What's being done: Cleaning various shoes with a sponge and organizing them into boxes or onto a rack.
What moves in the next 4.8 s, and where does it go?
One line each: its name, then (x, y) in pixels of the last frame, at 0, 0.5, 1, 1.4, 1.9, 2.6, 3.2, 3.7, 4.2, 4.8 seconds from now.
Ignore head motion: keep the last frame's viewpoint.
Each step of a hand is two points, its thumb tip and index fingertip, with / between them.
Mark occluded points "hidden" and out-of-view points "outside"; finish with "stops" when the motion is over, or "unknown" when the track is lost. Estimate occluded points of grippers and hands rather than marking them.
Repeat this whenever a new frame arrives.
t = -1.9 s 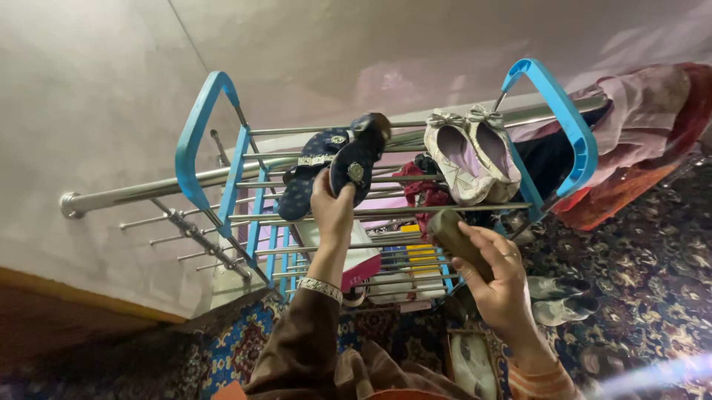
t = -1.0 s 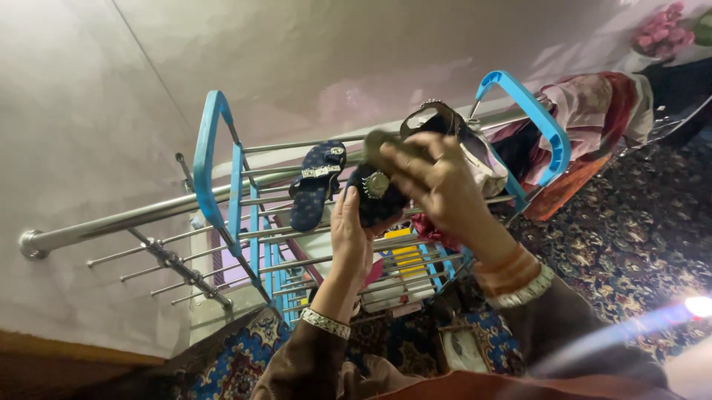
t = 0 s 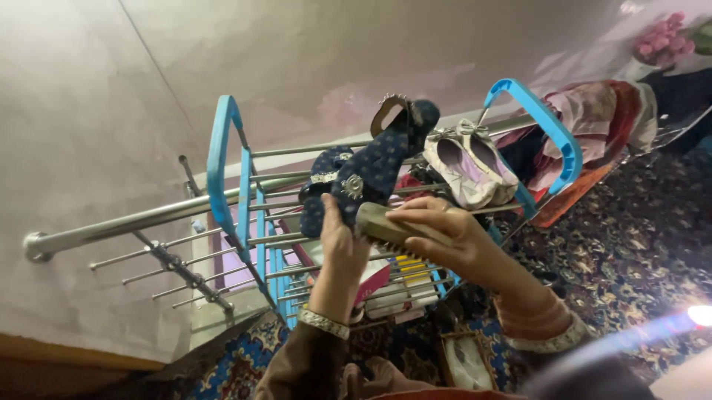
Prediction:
navy dotted sandal with silver strap: (378, 164) (404, 209) (403, 185) (390, 194) (383, 192) (441, 238) (445, 212) (412, 176) stops
wooden shoe brush: (398, 230) (490, 182) (490, 204) (432, 236) (403, 260) (477, 148) (496, 152) (518, 194) (518, 206) (442, 214)
left hand: (322, 196)/(355, 178) (320, 190)/(350, 188) (424, 210)/(336, 191) (352, 186)/(372, 182) (347, 191)/(374, 184) (404, 221)/(422, 204) (420, 228)/(422, 204) (407, 178)/(399, 173) (350, 188)/(338, 167) (315, 190)/(302, 192)
right hand: (408, 241)/(395, 218) (470, 199)/(484, 163) (447, 223)/(502, 188) (409, 255)/(456, 209) (403, 278)/(396, 236) (485, 162)/(487, 134) (477, 173)/(491, 143) (510, 199)/(524, 181) (510, 214)/(525, 194) (437, 229)/(445, 203)

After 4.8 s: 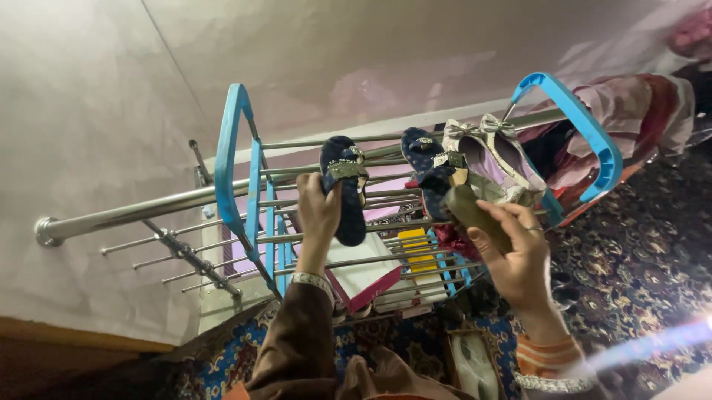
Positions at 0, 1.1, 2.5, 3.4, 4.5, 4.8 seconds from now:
navy dotted sandal with silver strap: (345, 189) (367, 164) (405, 200) (396, 188) (385, 236) (388, 252)
wooden shoe brush: (476, 217) (403, 204) (426, 229) (399, 237) (413, 245) (408, 246)
left hand: (339, 181)/(325, 182) (329, 194)/(387, 178) (363, 230)/(417, 213) (353, 209)/(418, 215) (365, 252)/(410, 240) (377, 257)/(417, 239)
right hand: (469, 233)/(480, 205) (393, 221)/(403, 191) (414, 252)/(433, 243) (392, 270)/(412, 264) (430, 274)/(412, 246) (409, 272)/(402, 247)

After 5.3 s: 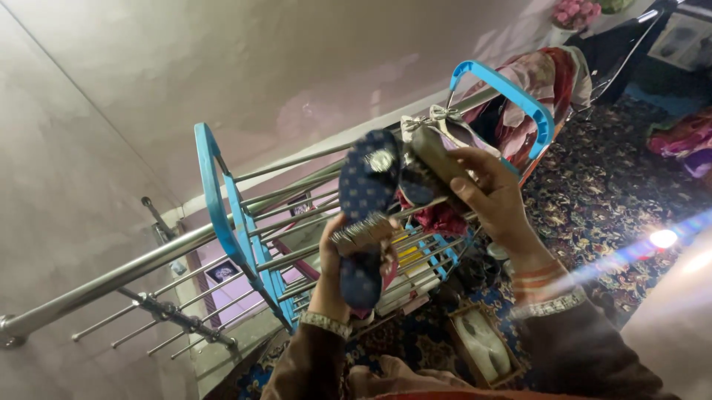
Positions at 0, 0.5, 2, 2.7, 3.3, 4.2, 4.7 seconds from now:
navy dotted sandal with silver strap: (365, 218) (354, 200) (370, 181) (361, 176) stops
wooden shoe brush: (439, 164) (410, 239) (458, 225) (341, 229) (260, 245) (267, 239) (267, 233)
pink shoe box: (311, 250) (311, 250) (311, 250) (311, 250) (311, 250) (364, 266) (422, 301)
left hand: (340, 213)/(393, 227) (335, 199)/(366, 175) (351, 176)/(359, 173) (279, 232)/(290, 217) (250, 277)/(257, 259) (314, 256)/(313, 237) (314, 257)/(308, 244)
right hand: (451, 186)/(447, 157) (428, 244)/(418, 219) (481, 216)/(455, 218) (368, 250)/(352, 227) (270, 278)/(257, 246) (412, 295)/(404, 299) (496, 322)/(462, 314)

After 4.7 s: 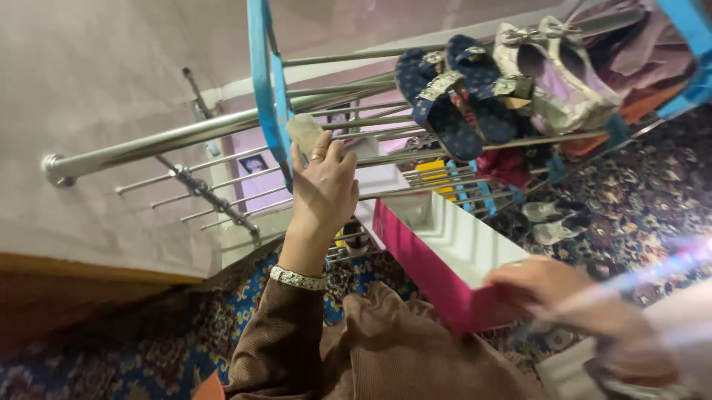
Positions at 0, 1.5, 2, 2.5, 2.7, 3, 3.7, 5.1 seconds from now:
navy dotted sandal with silver strap: (483, 89) (483, 89) (483, 89) (483, 89) (483, 89) (483, 89) (483, 89) (379, 41)
navy dotted sandal with silver strap: (438, 102) (436, 103) (485, 43) (369, 63) (351, 84) (347, 81) (345, 77) (335, 69)
wooden shoe brush: (308, 139) (298, 152) stops
pink shoe box: (451, 258) (377, 78) (394, 84) (394, 83) (395, 81) (390, 73) stops
left hand: (351, 179)/(348, 164) (341, 133)/(314, 103) (372, 145)/(330, 106) (385, 150)/(349, 116) (378, 144)/(351, 115) (388, 113)/(369, 83) (398, 112)/(377, 99) (408, 91)/(380, 51)
right hand: (520, 301)/(487, 282) (445, 160)/(440, 124) (495, 104)/(509, 64) (384, 80)/(372, 52) (372, 112)/(362, 81) (372, 147)/(365, 118) (461, 136)/(481, 77) (382, 115)/(386, 59)

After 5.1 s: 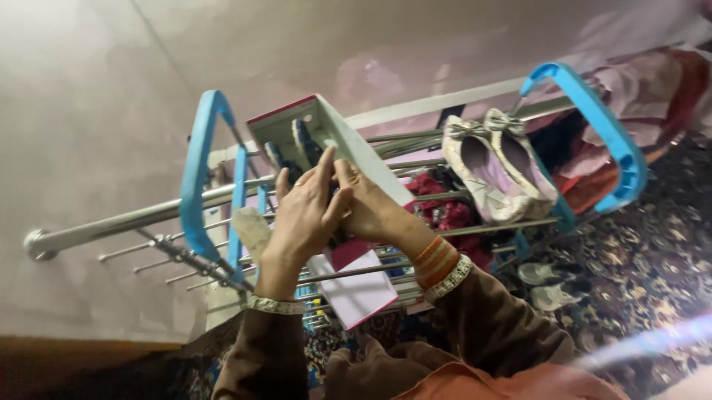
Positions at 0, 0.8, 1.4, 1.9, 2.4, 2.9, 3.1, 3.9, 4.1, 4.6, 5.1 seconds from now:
navy dotted sandal with silver strap: (313, 150) (300, 158) stops
cream ballet flat with bow: (481, 170) (466, 138) (324, 151) (321, 146) (317, 136) (325, 151) (319, 143) (320, 142) (320, 141) (334, 151) (356, 170)
left hand: (349, 188)/(327, 146) (358, 199)/(339, 173) (341, 203)/(339, 187) (339, 192)/(343, 187) (339, 193)/(342, 188) (343, 195)/(342, 190) (348, 198)/(342, 190) (344, 201)/(345, 199) (350, 200)/(343, 193) (351, 200)/(326, 168) (350, 196)/(317, 184)
right hand: (330, 205)/(334, 152) (478, 164)/(487, 149) (346, 162)/(354, 148) (342, 149)/(344, 136) (335, 140)/(332, 124) (331, 145)/(327, 129) (340, 142)/(331, 133) (340, 157)/(326, 134) (342, 159)/(327, 137) (352, 184)/(343, 157) (503, 186)/(534, 151)

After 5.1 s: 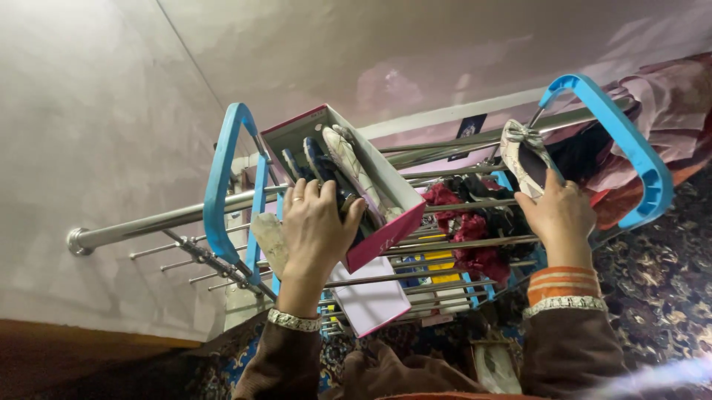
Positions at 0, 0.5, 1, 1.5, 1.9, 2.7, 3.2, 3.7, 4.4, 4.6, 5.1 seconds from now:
navy dotted sandal with silver strap: (296, 169) (296, 169) (296, 169) (296, 169) (352, 160) (356, 169) (365, 176) hidden hidden hidden (376, 152)
pink shoe box: (342, 186) (342, 186) (342, 186) (364, 179) (380, 192) (375, 188) (372, 193) (376, 192) (387, 189) stops
cream ballet flat with bow: (531, 164) (506, 134) (381, 147) (400, 154) (420, 185) (485, 155) (429, 155) (368, 161) (345, 175) stops
left hand: (363, 201)/(332, 189) (388, 215)/(358, 158) (371, 200)/(316, 179) (360, 252)/(347, 192) (356, 205)/(349, 190) (389, 214)/(328, 180) (399, 214)/(362, 187) (400, 198)/(361, 196) (398, 221)/(370, 208) (367, 225)/(356, 237) (353, 227)/(346, 232)
right hand: (519, 198)/(552, 164) (500, 182)/(515, 165) (408, 184)/(405, 169) (427, 183)/(417, 172) (449, 221)/(425, 201) (499, 179)/(466, 154) (445, 131)/(425, 99) (361, 133)/(355, 120) (353, 200)/(333, 173) (359, 208)/(336, 186) (359, 215)/(340, 196)

